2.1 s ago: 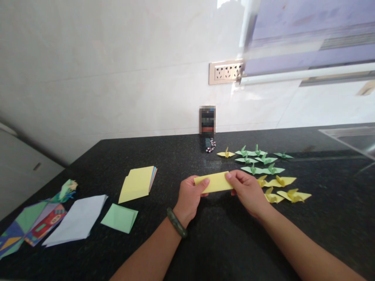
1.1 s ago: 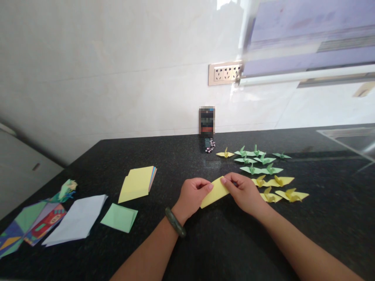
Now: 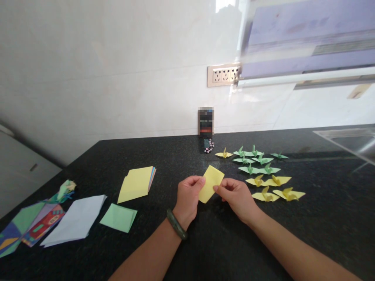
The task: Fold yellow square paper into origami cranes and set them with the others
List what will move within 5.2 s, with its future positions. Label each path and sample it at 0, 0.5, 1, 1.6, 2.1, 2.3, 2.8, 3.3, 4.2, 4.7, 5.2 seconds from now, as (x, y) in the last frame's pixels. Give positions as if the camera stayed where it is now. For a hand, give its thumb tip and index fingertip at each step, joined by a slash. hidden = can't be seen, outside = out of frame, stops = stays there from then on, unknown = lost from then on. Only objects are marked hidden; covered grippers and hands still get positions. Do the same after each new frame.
yellow origami paper: (210, 183) (219, 186) (212, 199) (213, 198) (216, 197) (213, 197) (196, 179) (210, 196) (212, 194) (214, 203) (213, 197)
left hand: (207, 178)/(207, 182) (218, 187)/(214, 190) (214, 186)/(204, 173) (203, 175)/(205, 175) (203, 175)/(205, 176) (213, 184)/(211, 188) (192, 168)/(192, 170) (212, 182)/(207, 182) (219, 187)/(220, 188) (223, 194)/(222, 198) (219, 188)/(217, 195)
right hand: (214, 186)/(218, 193) (223, 177)/(224, 183) (215, 187)/(217, 194) (216, 187)/(217, 194) (216, 185)/(218, 191) (215, 186)/(217, 192) (219, 185)/(219, 190) (213, 189)/(217, 198) (216, 184)/(217, 184) (218, 180)/(219, 188) (217, 182)/(218, 188)

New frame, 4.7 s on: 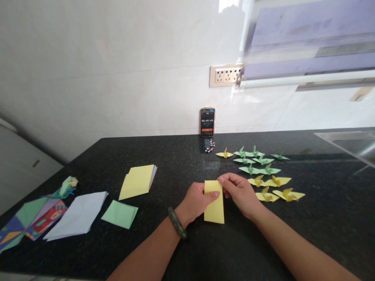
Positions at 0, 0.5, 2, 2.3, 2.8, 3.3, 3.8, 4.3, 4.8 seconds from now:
yellow origami paper: (214, 201) (213, 196) (208, 185) (209, 189) (215, 183) (212, 185) (213, 187) stops
left hand: (223, 193)/(222, 197) (219, 187)/(217, 194) (206, 177)/(207, 175) (209, 177)/(210, 173) (207, 175)/(216, 177) (212, 180)/(217, 179) (216, 183)/(218, 182) stops
right hand: (218, 179)/(219, 187) (217, 181)/(219, 188) (223, 191)/(214, 184) (220, 197)/(209, 201) (219, 181)/(224, 186) (217, 181)/(221, 187) stops

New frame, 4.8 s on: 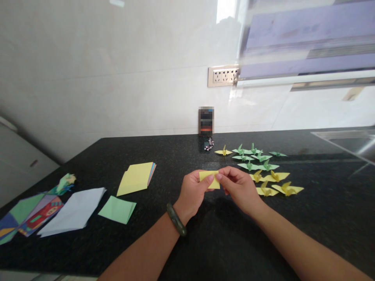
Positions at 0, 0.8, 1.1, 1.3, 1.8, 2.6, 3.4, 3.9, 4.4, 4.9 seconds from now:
yellow origami paper: (210, 180) (211, 181) (211, 181) (212, 182) (215, 191) (210, 182) (215, 189) (216, 190) (215, 187) (209, 183)
left hand: (216, 176)/(216, 176) (216, 176)/(216, 177) (217, 177)/(217, 178) (217, 178)/(216, 178) (215, 185)/(215, 190) (211, 176)/(210, 180) (216, 181)/(216, 186) (217, 182)/(217, 187) (215, 179)/(216, 181) (207, 174)/(207, 178)
right hand: (217, 174)/(218, 179) (218, 173)/(218, 178) (218, 173)/(219, 179) (218, 174)/(220, 180) (217, 180)/(218, 186) (215, 190)/(216, 184) (216, 178)/(217, 184) (217, 178)/(218, 184) (218, 179)/(218, 185) (220, 179)/(220, 185)

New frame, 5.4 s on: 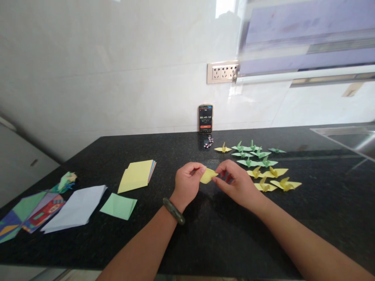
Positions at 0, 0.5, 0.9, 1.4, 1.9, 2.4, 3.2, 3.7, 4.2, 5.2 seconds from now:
yellow origami paper: (207, 176) (207, 177) (208, 176) (214, 180) (226, 179) (222, 181) (225, 185) stops
left hand: (205, 168)/(206, 171) (205, 169)/(207, 173) (204, 169)/(206, 172) (211, 172)/(211, 175) (219, 180)/(219, 184) (215, 179)/(216, 186) stops
right hand: (215, 178)/(217, 175) (213, 182)/(212, 182) (210, 183)/(213, 170) (217, 171)/(219, 168) (219, 171)/(220, 174) (217, 176)/(220, 179) (224, 166)/(224, 177) (218, 178)/(222, 180) (219, 179)/(223, 178) (219, 171)/(220, 182)

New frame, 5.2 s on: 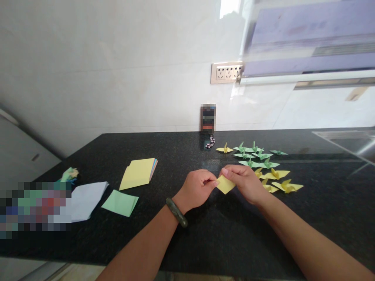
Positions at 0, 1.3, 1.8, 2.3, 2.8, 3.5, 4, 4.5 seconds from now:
yellow origami paper: (225, 184) (222, 185) (216, 174) (216, 178) (212, 173) (221, 173) (212, 170) (214, 171)
left hand: (217, 181)/(217, 188) (218, 179)/(219, 186) (211, 172)/(212, 176) (214, 171)/(214, 175) (207, 166)/(209, 174) (216, 174)/(215, 185) (208, 168)/(212, 172) (208, 168)/(211, 171)
right hand: (222, 171)/(222, 182) (218, 171)/(223, 181) (223, 170)/(225, 177) (215, 176)/(221, 184) (216, 172)/(220, 178) (222, 164)/(226, 174) (218, 173)/(216, 173) (217, 174)/(219, 173)

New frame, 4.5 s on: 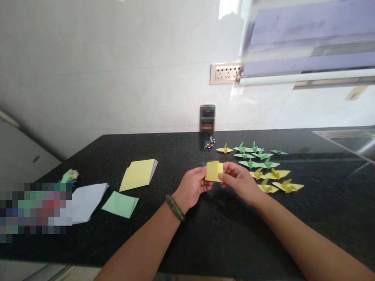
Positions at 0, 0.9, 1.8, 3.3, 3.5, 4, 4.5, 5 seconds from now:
yellow origami paper: (214, 172) (210, 168) (211, 162) (212, 167) stops
left hand: (208, 168)/(212, 172) (213, 169)/(211, 174) (210, 169)/(217, 168) (220, 174)/(221, 182) (220, 174)/(221, 182) (217, 173)/(215, 177) (215, 171)/(212, 177) (214, 172)/(211, 179)
right hand: (217, 175)/(219, 174) (218, 172)/(219, 173) (221, 170)/(217, 173) (221, 169)/(222, 172) (221, 169)/(224, 168) (221, 170)/(225, 176) (219, 170)/(221, 176) (218, 172)/(220, 177)

